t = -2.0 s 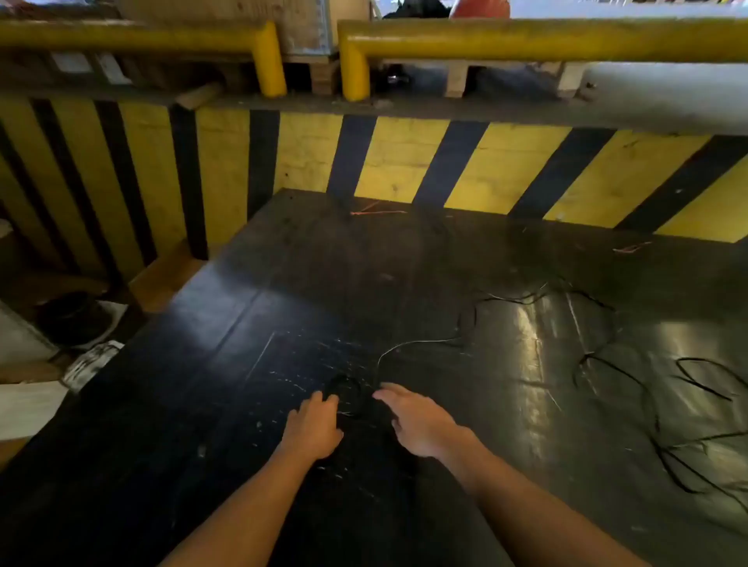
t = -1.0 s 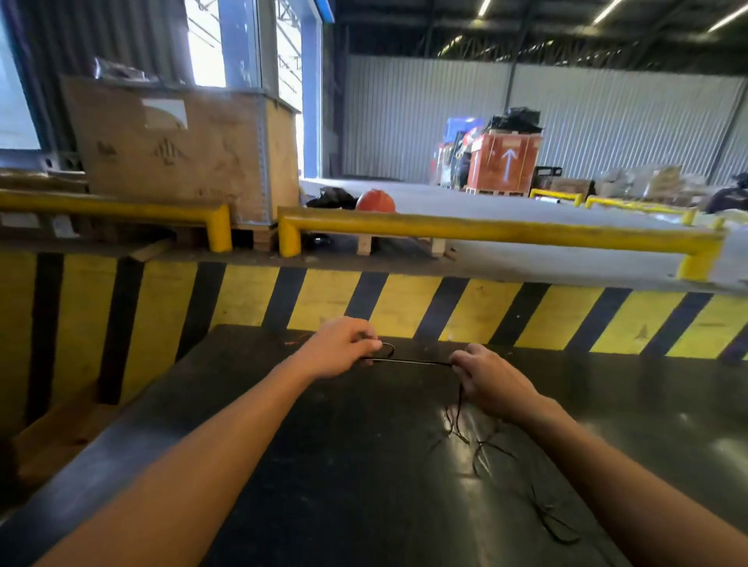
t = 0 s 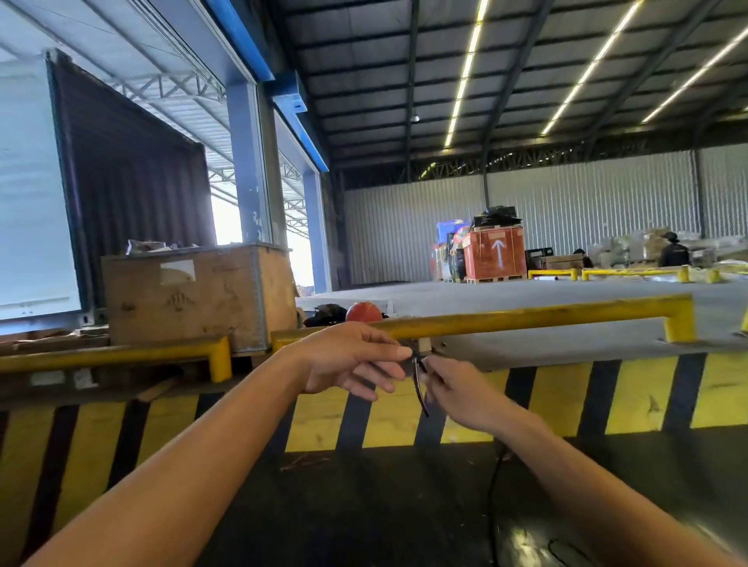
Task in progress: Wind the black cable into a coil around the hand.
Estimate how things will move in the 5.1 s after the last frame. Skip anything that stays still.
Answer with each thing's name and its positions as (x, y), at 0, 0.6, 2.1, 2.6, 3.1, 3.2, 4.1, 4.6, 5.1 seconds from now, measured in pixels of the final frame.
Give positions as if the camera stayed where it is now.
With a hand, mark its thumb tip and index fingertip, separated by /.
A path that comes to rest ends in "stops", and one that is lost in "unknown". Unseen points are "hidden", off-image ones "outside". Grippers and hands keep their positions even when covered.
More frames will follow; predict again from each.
black cable: (422, 392) (410, 370) (413, 408) (395, 359) (433, 412) (438, 358) (428, 377) (429, 427) (471, 312)
left hand: (407, 352)/(406, 358) (400, 288)/(406, 314) (400, 396)/(404, 397) (404, 294)/(420, 280) (457, 373)/(497, 379) (445, 317)/(484, 309) (437, 336)/(472, 325) (441, 401)/(452, 409) (458, 277)/(488, 267)
right hand: (419, 370)/(417, 386) (419, 394)/(414, 411) (469, 387)/(482, 400) (414, 463)/(421, 482) (480, 362)/(479, 371) (448, 417)/(442, 424) (444, 442)/(438, 450) (511, 352)/(519, 352) (447, 430)/(452, 464)

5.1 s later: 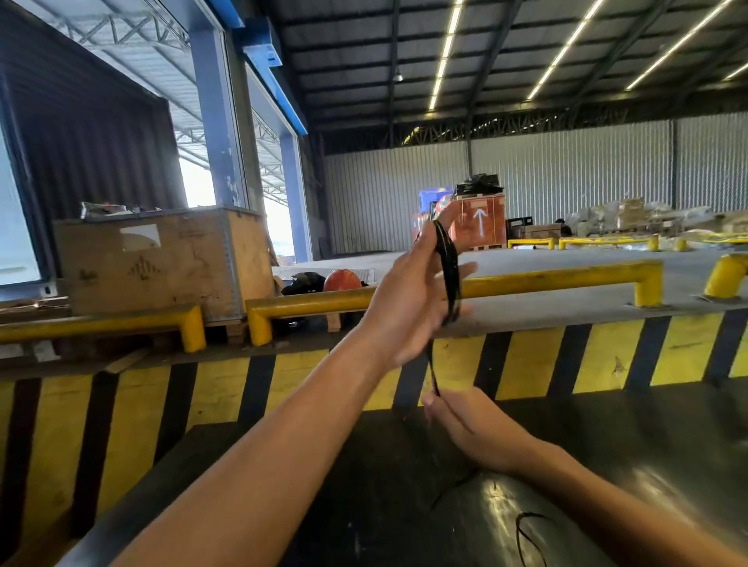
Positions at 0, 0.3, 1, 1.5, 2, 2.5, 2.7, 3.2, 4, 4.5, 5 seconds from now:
black cable: (449, 275) (401, 361) (396, 327) (427, 407) (367, 363) (411, 339) (390, 310) (402, 392) (387, 342) (424, 433) (399, 342)
left hand: (432, 231)/(466, 219) (410, 343)/(416, 345) (407, 295)/(426, 292) (444, 363)/(490, 374) (379, 346)/(375, 366) (417, 299)/(461, 300) (383, 271)/(412, 264) (417, 351)/(433, 378) (398, 293)/(407, 295) (470, 401)/(487, 406) (420, 316)/(439, 295)
right hand: (419, 395)/(424, 429) (471, 357)/(484, 369) (433, 392)/(455, 416) (481, 330)/(485, 351) (457, 366)/(474, 387) (448, 372)/(448, 389) (413, 411)/(425, 434) (443, 321)/(453, 326) (426, 407)/(449, 434) (457, 329)/(476, 347) (419, 408)/(407, 429)

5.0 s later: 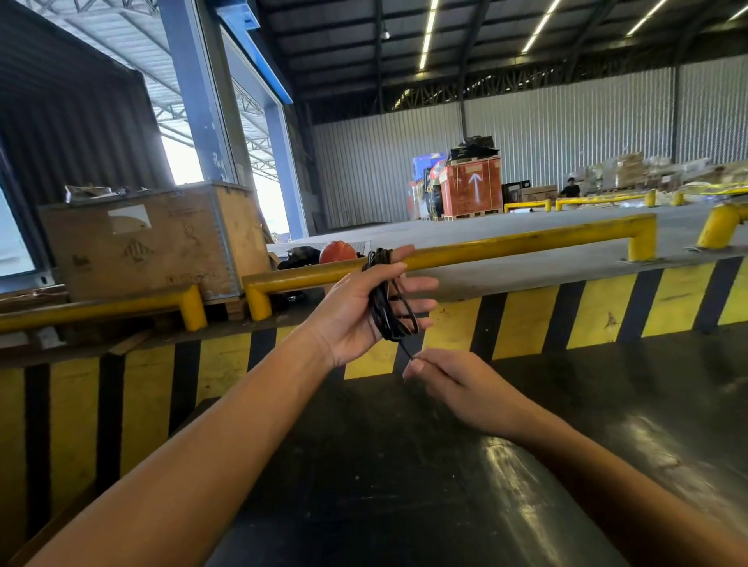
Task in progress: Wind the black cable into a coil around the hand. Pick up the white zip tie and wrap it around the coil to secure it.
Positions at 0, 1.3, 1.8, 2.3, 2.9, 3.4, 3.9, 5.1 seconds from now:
black cable: (388, 298) (402, 385) (414, 426) (412, 528) outside outside outside (358, 486)
white and black tie strap: hidden hidden hidden outside outside outside (398, 538) (391, 400)
left hand: (407, 271)/(425, 251) (410, 296)/(412, 369) (400, 342)/(405, 392) (401, 446)/(403, 483) outside outside outside (380, 414)/(376, 441)
right hand: (410, 359)/(399, 379) (420, 357)/(412, 365) (416, 414)/(416, 398) (409, 506)/(406, 526) outside outside (412, 539)/(417, 521) (423, 374)/(411, 386)

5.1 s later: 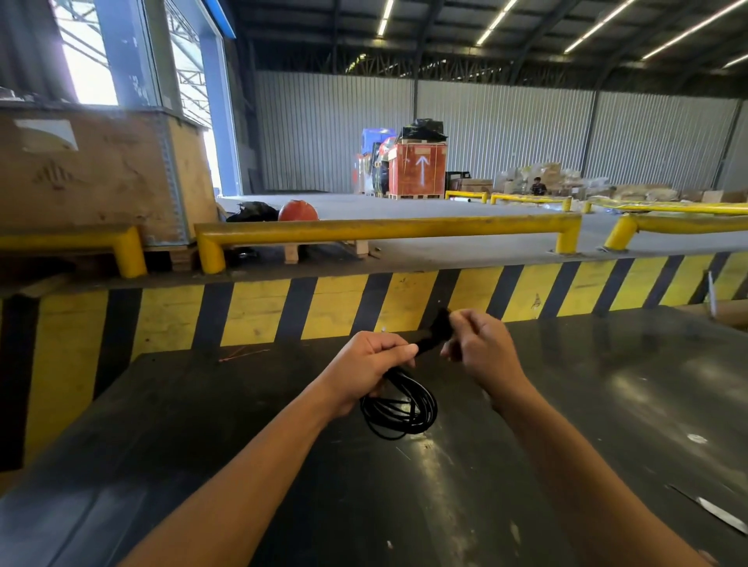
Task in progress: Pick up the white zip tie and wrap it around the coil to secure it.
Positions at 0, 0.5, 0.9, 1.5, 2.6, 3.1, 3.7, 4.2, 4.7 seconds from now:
black cable: (399, 403) (391, 388) (393, 378) (382, 356) (410, 380) (405, 393) (409, 368) (396, 399) (422, 438)
white and black tie strap: (437, 331) (439, 320) (403, 325) (380, 322) (411, 344) (409, 359) (430, 345) hidden hidden
left hand: (416, 346)/(416, 366) (405, 327)/(402, 345) (405, 316)/(411, 333) (381, 297)/(385, 318) (404, 321)/(408, 350) (402, 329)/(405, 363) (392, 323)/(399, 344) (368, 337)/(389, 372) (378, 367)/(412, 411)
right hand: (448, 316)/(436, 326) (441, 321)/(446, 309) (407, 327)/(406, 322) (391, 364)/(388, 337) (417, 340)/(408, 345) (412, 357)/(418, 339) (429, 333)/(423, 339) (408, 367)/(406, 364) (436, 424)/(436, 415)

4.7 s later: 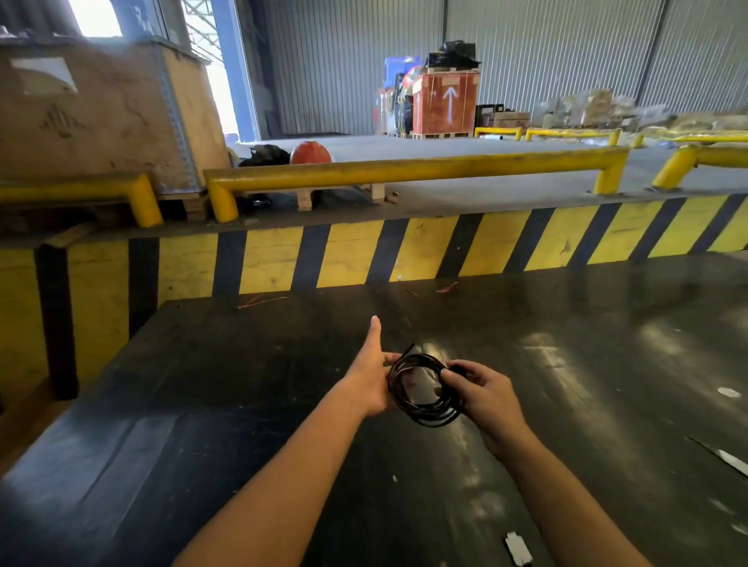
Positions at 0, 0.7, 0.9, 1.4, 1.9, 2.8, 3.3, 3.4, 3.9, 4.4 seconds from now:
black cable: (425, 388) (436, 447) (423, 460) (408, 431) (453, 340) (453, 321) (462, 312) (464, 313) (464, 314) (476, 310)
white and black tie strap: hidden (459, 450) (443, 472) (422, 449) (470, 365) (470, 345) (481, 337) (482, 338) (482, 339) (496, 336)
white and black tie strap: (518, 548) (518, 548) (522, 548) (489, 431) (484, 284) (487, 268) (505, 252) (504, 252) (529, 230) (532, 236)
left hand: (380, 318)/(416, 361) (422, 422)/(425, 409) (414, 427)/(419, 417) (416, 391)/(422, 395) (478, 303)/(481, 302) (478, 275)/(485, 278) (490, 265)/(498, 269) (491, 264)/(498, 269) (492, 265)/(497, 270) (501, 259)/(491, 262)
right hand: (440, 375)/(440, 367) (501, 456)/(500, 456) (515, 539)/(510, 520) (484, 423)/(483, 418) (481, 276)/(481, 272) (485, 267)/(474, 268) (504, 234)/(488, 243) (501, 245)/(483, 254) (518, 234)/(530, 216) (501, 252)/(507, 241)

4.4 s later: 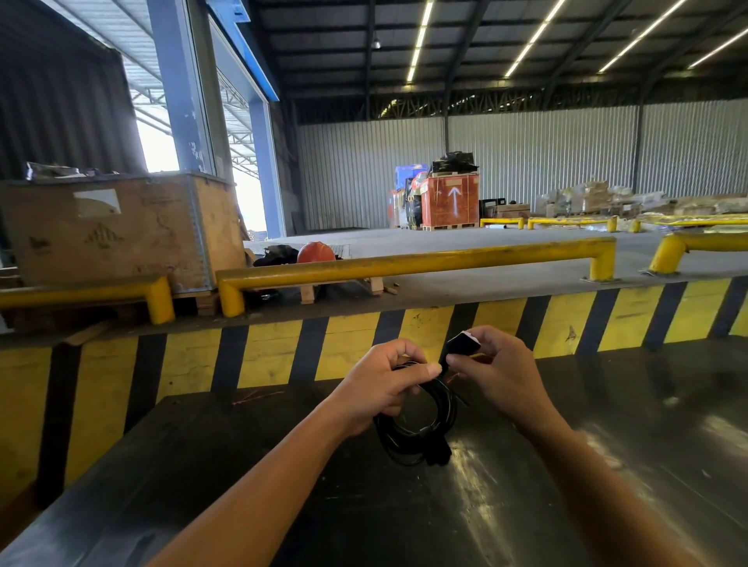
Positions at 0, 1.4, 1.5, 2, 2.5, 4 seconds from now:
black cable: (416, 421) (417, 406) (418, 408) (430, 413) (439, 419) (447, 433)
white and black tie strap: (437, 451) (440, 433) (440, 436) (454, 447) (467, 453) (449, 473)
white and black tie strap: (459, 346) (417, 349) (417, 349) (432, 359) (437, 375) (449, 389)
left hand: (438, 367)/(430, 369) (409, 336)/(420, 351) (410, 337)/(421, 352) (424, 340)/(433, 364) (425, 341)/(436, 363) (440, 390)/(454, 385)
right hand: (446, 357)/(450, 347) (425, 388)/(419, 369) (425, 383)/(417, 371) (435, 369)/(430, 359) (439, 372)/(428, 368) (450, 390)/(443, 385)

